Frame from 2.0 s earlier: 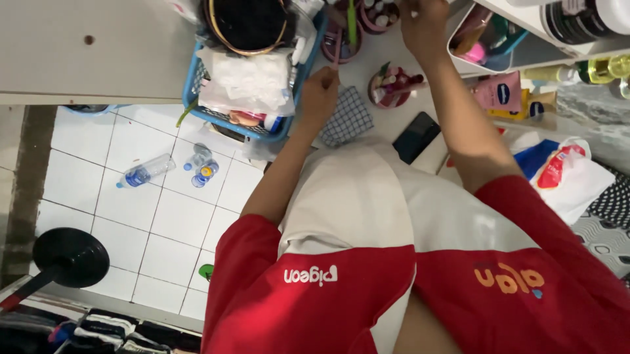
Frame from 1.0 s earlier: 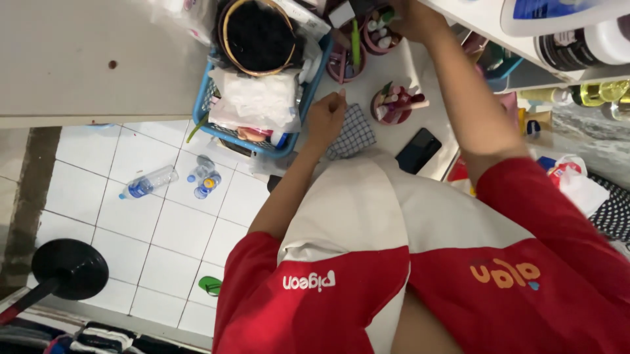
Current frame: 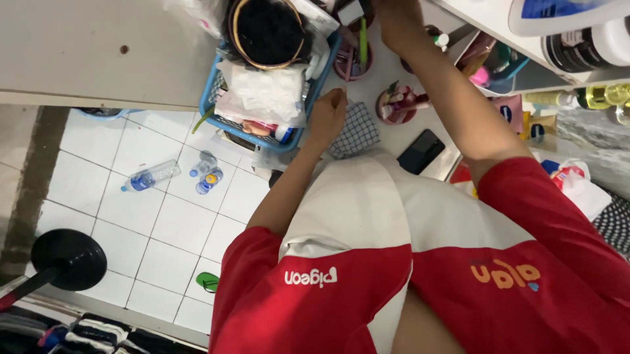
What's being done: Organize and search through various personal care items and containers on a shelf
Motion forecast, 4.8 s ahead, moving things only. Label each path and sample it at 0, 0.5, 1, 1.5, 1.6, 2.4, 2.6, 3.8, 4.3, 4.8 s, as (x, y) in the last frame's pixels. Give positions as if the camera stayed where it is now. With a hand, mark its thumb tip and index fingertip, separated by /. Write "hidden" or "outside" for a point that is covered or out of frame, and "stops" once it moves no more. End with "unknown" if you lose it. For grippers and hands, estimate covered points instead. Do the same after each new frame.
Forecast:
pink cup with black and white cosmetics: (356, 12) (361, 6) (379, 3) (378, 12) (377, 10) (371, 20) (378, 15) (385, 22) (380, 22) (377, 37)
thin pink stick: (349, 65) (360, 63) (374, 60) (374, 60) (374, 60) (374, 60) (374, 60) (374, 60) (374, 60) (329, 80)
left hand: (342, 94)/(345, 98) (359, 48)/(356, 36) (363, 8)/(362, 6) (351, 4)/(353, 8) (352, 5)/(353, 9) (347, 22)/(350, 23) (347, 23)/(349, 25) (363, 23)/(367, 13) (370, 29)/(366, 17) (345, 85)/(335, 71)
right hand: (392, 27)/(390, 17) (375, 17)/outside outside (377, 16)/(385, 15) (371, 15)/(382, 6) unknown

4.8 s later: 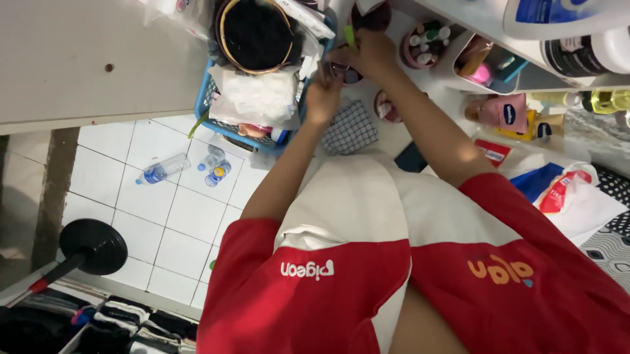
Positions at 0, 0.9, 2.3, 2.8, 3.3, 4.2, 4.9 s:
pink cup of nail clippers: (345, 68) (345, 68) (345, 68) (345, 68) (345, 68) (339, 60) (334, 95)
thin pink stick: (322, 74) (353, 86) (310, 106) (325, 87) hidden hidden hidden
left hand: (337, 80)/(328, 65) (360, 86)/(358, 86) (316, 85)/(328, 98) (325, 69)/(327, 59) (364, 27)/(356, 25) (329, 70)/(331, 71) (325, 105)/(326, 97)

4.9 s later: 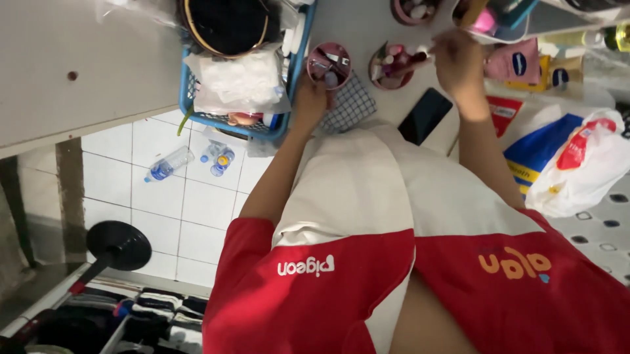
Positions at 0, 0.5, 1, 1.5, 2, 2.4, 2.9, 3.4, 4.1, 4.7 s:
pink cup of nail clippers: (329, 66) (330, 64) (323, 74) (348, 57) (343, 32) (338, 54) stops
pink cup of lipsticks: (392, 65) (392, 63) outside outside stops
checkered folded cloth: (349, 104) (349, 104) (349, 104) (349, 104) (349, 104) (339, 109) (421, 78) (323, 92) stops
black smartphone: (425, 116) (425, 116) (425, 116) (425, 116) (425, 116) (425, 116) (425, 116) (425, 116) (355, 94) (302, 88)
crumpled white tissue: hidden hidden hidden hidden hidden (314, 99) (334, 98) (302, 145) (259, 158) (217, 146)
left hand: (319, 81)/(319, 70) (321, 81)/(329, 75) (316, 93)/(320, 88) (338, 75)/(335, 66) (346, 43)/(337, 28) (317, 120)/(316, 106) (331, 109)/(320, 90) (294, 155)/(287, 141) (247, 166)/(251, 160) (212, 154)/(219, 144)
right hand: (439, 44)/(430, 47) (375, 87)/(404, 53) (355, 6)/outside (377, 42)/(377, 48) (373, 85)/(371, 78) (346, 119)/(353, 104) (429, 96)/(438, 82) (384, 103)/(408, 83) (346, 109)/(353, 97) (303, 114)/(316, 113)

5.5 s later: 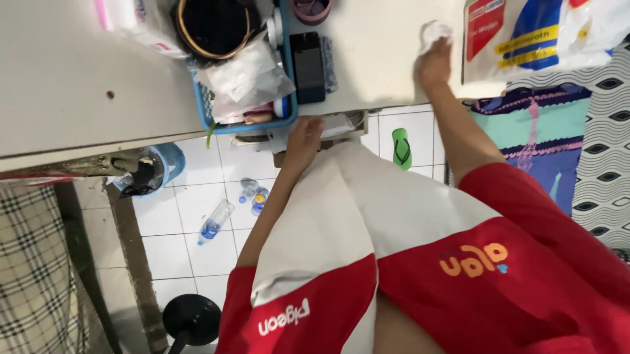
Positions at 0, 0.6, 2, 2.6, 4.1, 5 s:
crumpled white tissue: (434, 35) (420, 16) (428, 85) (406, 33) stops
left hand: (321, 124)/(323, 120) (324, 114)/(325, 106) (353, 96)/(355, 92) (382, 72)/(381, 64) (339, 91)/(342, 85) (344, 92)/(347, 88)
right hand: (428, 55)/(438, 37) (403, 33)/(416, 20) (443, 100)/(443, 86) outside outside outside

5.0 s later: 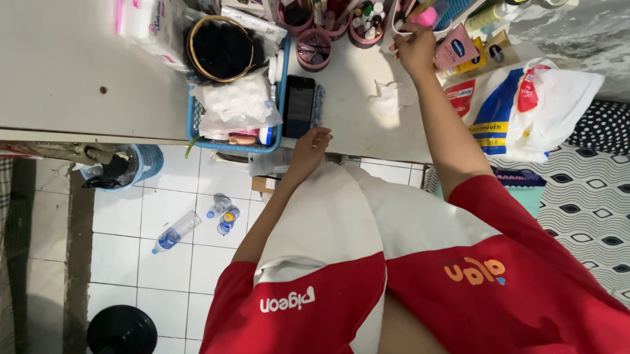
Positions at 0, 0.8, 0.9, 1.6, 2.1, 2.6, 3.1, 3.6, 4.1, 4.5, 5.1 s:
white organizer bin with combs: (423, 18) (415, 29) stops
bright pink makeup sponge: (425, 17) (454, 52) (449, 70) (349, 128) (342, 132) (338, 137) (333, 136) (339, 120) (418, 14) (422, 8) (414, 28)
small black and blue items: hidden hidden hidden hidden (414, 25) (418, 27) (424, 31) (401, 104) (410, 132) (413, 141) (409, 134)
left hand: (327, 136)/(331, 133) (324, 139)/(327, 135) (326, 138)/(329, 134) (364, 134)/(350, 118) (356, 136)/(342, 122) (351, 143)/(337, 129) (346, 141)/(334, 127) (348, 122)/(337, 111) (415, 29)/(415, 7) (406, 20)/outside (406, 36)/(419, 24)
right hand: (392, 33)/(397, 26) (446, 57)/(472, 46) (438, 74)/(468, 61) (408, 46)/(411, 27) (437, 38)/(432, 37) (397, 49)/(409, 23) (416, 33)/(430, 12) (409, 94)/(409, 93) (410, 128)/(410, 122) (412, 137)/(414, 129) (409, 128)/(413, 120)

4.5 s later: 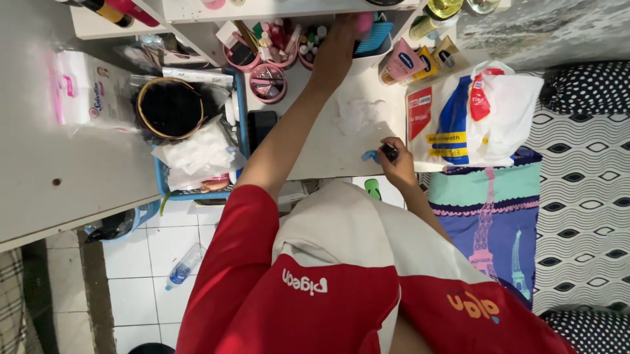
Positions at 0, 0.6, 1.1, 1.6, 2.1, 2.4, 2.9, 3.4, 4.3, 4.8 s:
white organizer bin with combs: (371, 41) (371, 41) (360, 41) (354, 36) (352, 53) (352, 53) hidden hidden hidden hidden
bright pink makeup sponge: (363, 23) (361, 43) (350, 46) (350, 46) (350, 46) (350, 46) hidden hidden hidden hidden
small black and blue items: (382, 153) (377, 148) (382, 36) (376, 35) (371, 34) hidden hidden hidden hidden hidden
plastic-wrapped flat white package: (256, 198) (256, 198) (256, 198) (256, 198) (256, 198) (256, 198) (256, 198) (269, 205) (283, 188) (271, 184)
left hand: (351, 37)/(358, 16) (355, 52)/(364, 38) (327, 99)/(318, 80) (317, 124)/(310, 110) (320, 139)/(330, 114) (330, 169)/(331, 169) (303, 197)/(299, 177) (273, 268)/(263, 252) (284, 320)/(277, 304) (283, 330)/(276, 314)
right hand: (380, 151)/(381, 142) (375, 143)/(377, 134) (384, 40)/(382, 10) (354, 40)/(368, 3) (333, 143)/(333, 124) (347, 170)/(342, 158) (298, 180)/(291, 153) (279, 240)/(271, 222) (295, 218)/(285, 203) (277, 221)/(276, 202)

